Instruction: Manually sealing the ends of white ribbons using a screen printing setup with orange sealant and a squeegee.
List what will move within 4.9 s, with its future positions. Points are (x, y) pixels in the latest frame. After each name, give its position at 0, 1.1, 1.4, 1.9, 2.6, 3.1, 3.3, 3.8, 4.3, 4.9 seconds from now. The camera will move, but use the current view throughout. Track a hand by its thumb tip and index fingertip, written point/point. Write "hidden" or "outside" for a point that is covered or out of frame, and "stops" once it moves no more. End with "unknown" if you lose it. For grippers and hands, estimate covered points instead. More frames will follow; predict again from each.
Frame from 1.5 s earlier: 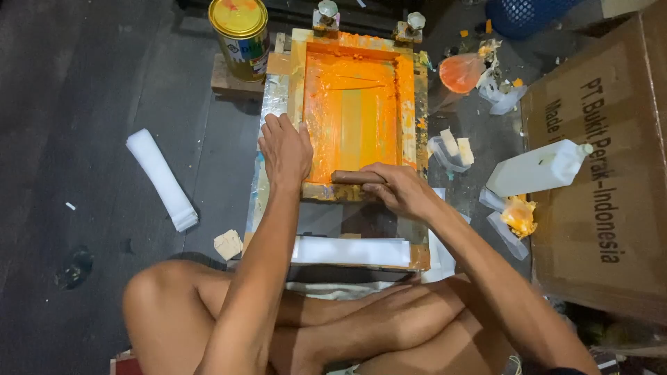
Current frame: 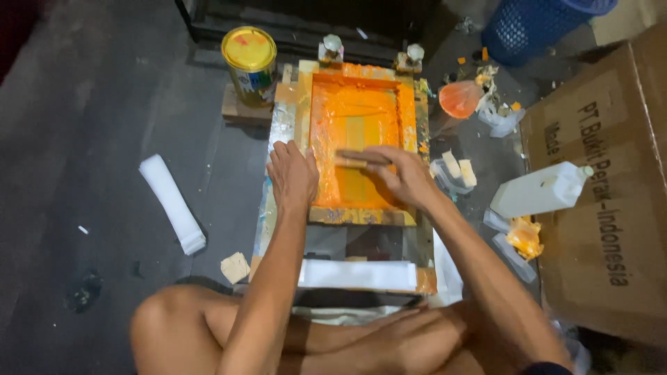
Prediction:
wooden squeegee: (363, 158) (361, 201) (362, 134) (359, 176) (365, 177) (357, 158) (361, 198) (363, 202) (359, 134) (364, 205)
right hand: (377, 167)/(361, 155) (373, 206)/(358, 196) (372, 142)/(360, 128) (370, 181)/(357, 169) (370, 183)/(355, 170) (366, 165)/(354, 153) (370, 201)/(359, 189) (369, 208)/(352, 196) (367, 144)/(360, 131) (375, 209)/(360, 201)

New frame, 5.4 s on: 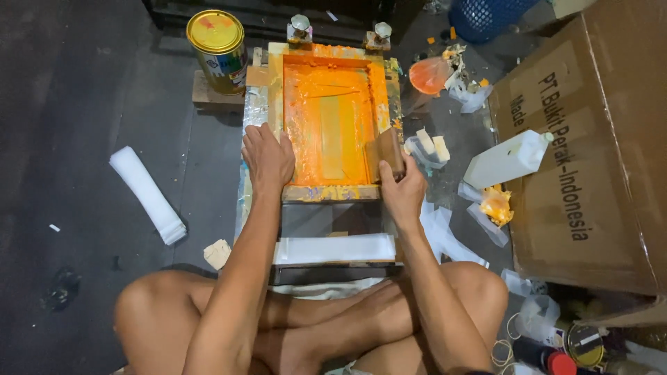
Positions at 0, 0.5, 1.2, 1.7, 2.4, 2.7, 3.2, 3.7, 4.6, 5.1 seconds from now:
wooden printing screen with orange sealant: (329, 122) (332, 123) (342, 85) (340, 82) (332, 118) stops
white ribbon: hidden hidden (333, 165) (335, 175) (354, 211) (356, 210) (206, 189) (164, 174) (159, 188) (149, 191)
left hand: (284, 134)/(269, 128) (299, 204)/(272, 170) (286, 120)/(253, 96) (288, 117)/(252, 93) (290, 188)/(264, 158) (291, 201)/(266, 174) (157, 195)/(146, 187) (157, 206)/(169, 213) (149, 208)/(165, 213) (148, 208)/(165, 213)
right hand: (378, 163)/(391, 153) (379, 174)/(402, 160) (334, 228)/(334, 211) (331, 228)/(334, 207) (424, 202)/(410, 196) (422, 203)/(414, 194) (202, 155)/(192, 117) (185, 199)/(192, 176) (177, 194)/(183, 184) (195, 204)/(196, 201)

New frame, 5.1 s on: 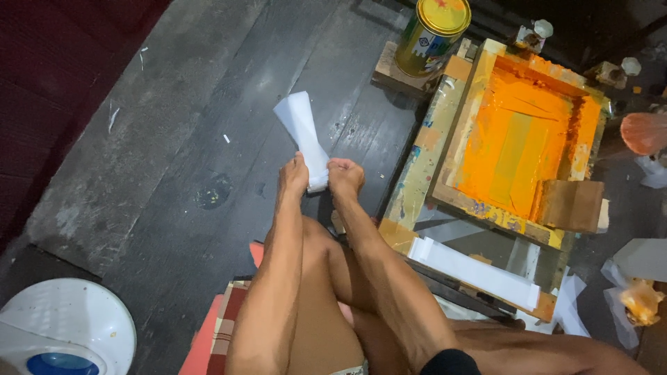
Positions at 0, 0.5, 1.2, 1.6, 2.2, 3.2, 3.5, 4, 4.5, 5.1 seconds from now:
white ribbon: hidden hidden hidden hidden hidden (469, 257) (474, 244) (490, 265) (487, 293) (538, 253)
left hand: (297, 153)/(301, 162) (297, 154)/(300, 162) (304, 155)/(300, 155) (301, 151)/(294, 148) (421, 256)/(429, 228) (422, 221)/(425, 220) (410, 228)/(424, 227) (450, 249)/(458, 231) (542, 286)/(538, 286) (475, 272)/(476, 276)
right hand: (329, 164)/(330, 162) (332, 169)/(333, 169) (323, 172)/(323, 164) (334, 170)/(332, 159) (468, 268)/(475, 253) (528, 280)/(525, 270) (526, 275)/(531, 266) (544, 278)/(563, 249) (536, 277)/(533, 263) (588, 253)/(588, 237)

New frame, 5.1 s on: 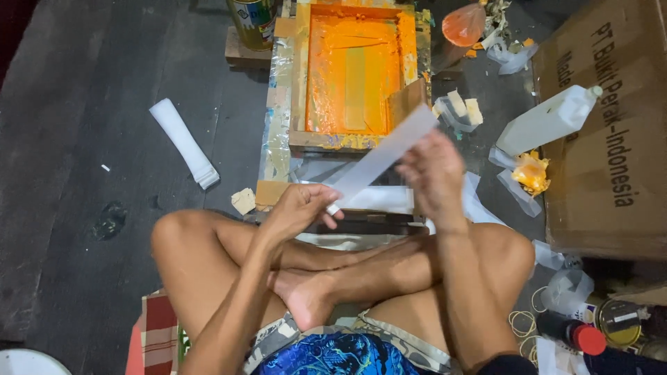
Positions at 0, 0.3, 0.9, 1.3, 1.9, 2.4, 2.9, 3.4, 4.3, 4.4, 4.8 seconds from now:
wooden printing screen with orange sealant: (354, 74) (354, 74) (354, 74) (354, 74) (354, 74) (355, 72) (355, 71) (361, 47) (367, 23) stops
white ribbon: (382, 158) (364, 168) (354, 194) (344, 177) (348, 183) (358, 206) (361, 201) (350, 145) (354, 114) stops
left hand: (337, 195)/(344, 200) (344, 196)/(353, 198) (346, 158)/(351, 159) (331, 126)/(339, 148) (344, 138)/(343, 158) (311, 144)/(286, 121) (302, 148)/(288, 131) (302, 93)/(280, 80) (303, 54)/(282, 50) stops
right hand: (418, 141)/(420, 130) (369, 155)/(368, 151) (367, 147)/(363, 146) (353, 195)/(361, 176) (361, 214)/(373, 191) (377, 228)/(381, 209) (379, 219)/(376, 205) (370, 172)/(369, 164) (352, 162)/(349, 149) stops

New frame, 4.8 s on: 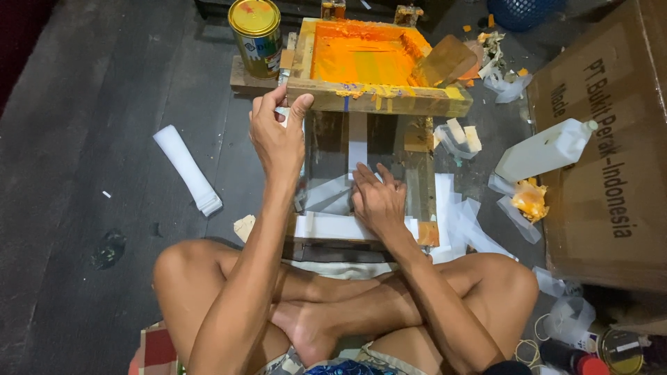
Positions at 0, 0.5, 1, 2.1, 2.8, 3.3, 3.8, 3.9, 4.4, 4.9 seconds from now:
wooden squeegee: (446, 61) (446, 61) (446, 61) (379, 49) (365, 107) (363, 86) (353, 74) (354, 99) (366, 117) (360, 58)
wooden printing screen with orange sealant: (371, 64) (366, 83) (362, 106) stops
white ribbon: (357, 143) (359, 159) hidden hidden hidden hidden hidden hidden hidden hidden
left hand: (309, 94)/(288, 86) (313, 133)/(291, 123) (310, 177)/(295, 161) (317, 114)/(302, 112) (316, 116)/(301, 110) (317, 114)/(302, 114) stops
right hand: (356, 190)/(353, 175) (365, 206)/(357, 196) (368, 210)/(358, 199) (374, 95)/(369, 87) (376, 170)/(366, 157) (384, 157)/(367, 144) (365, 134)/(355, 124) (372, 163)/(364, 146) (376, 170)/(370, 159) (363, 109)/(360, 94)

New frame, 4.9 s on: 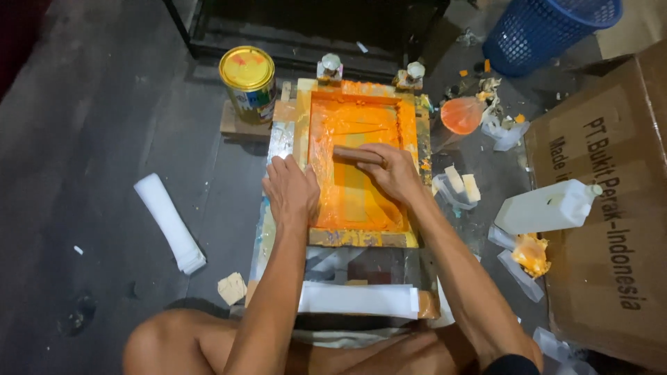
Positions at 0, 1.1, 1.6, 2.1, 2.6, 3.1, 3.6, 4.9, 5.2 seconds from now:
wooden squeegee: (357, 155) (358, 146) (362, 229) (360, 178) (360, 190) (362, 233) (356, 146) (356, 155) (359, 226)
right hand: (359, 163)/(356, 149) (365, 153)/(360, 139) (378, 231)/(365, 219) (368, 191)/(359, 176) (370, 198)/(359, 184) (385, 240)/(364, 224) (361, 156)/(357, 141) (366, 163)/(356, 150) (380, 236)/(360, 219)

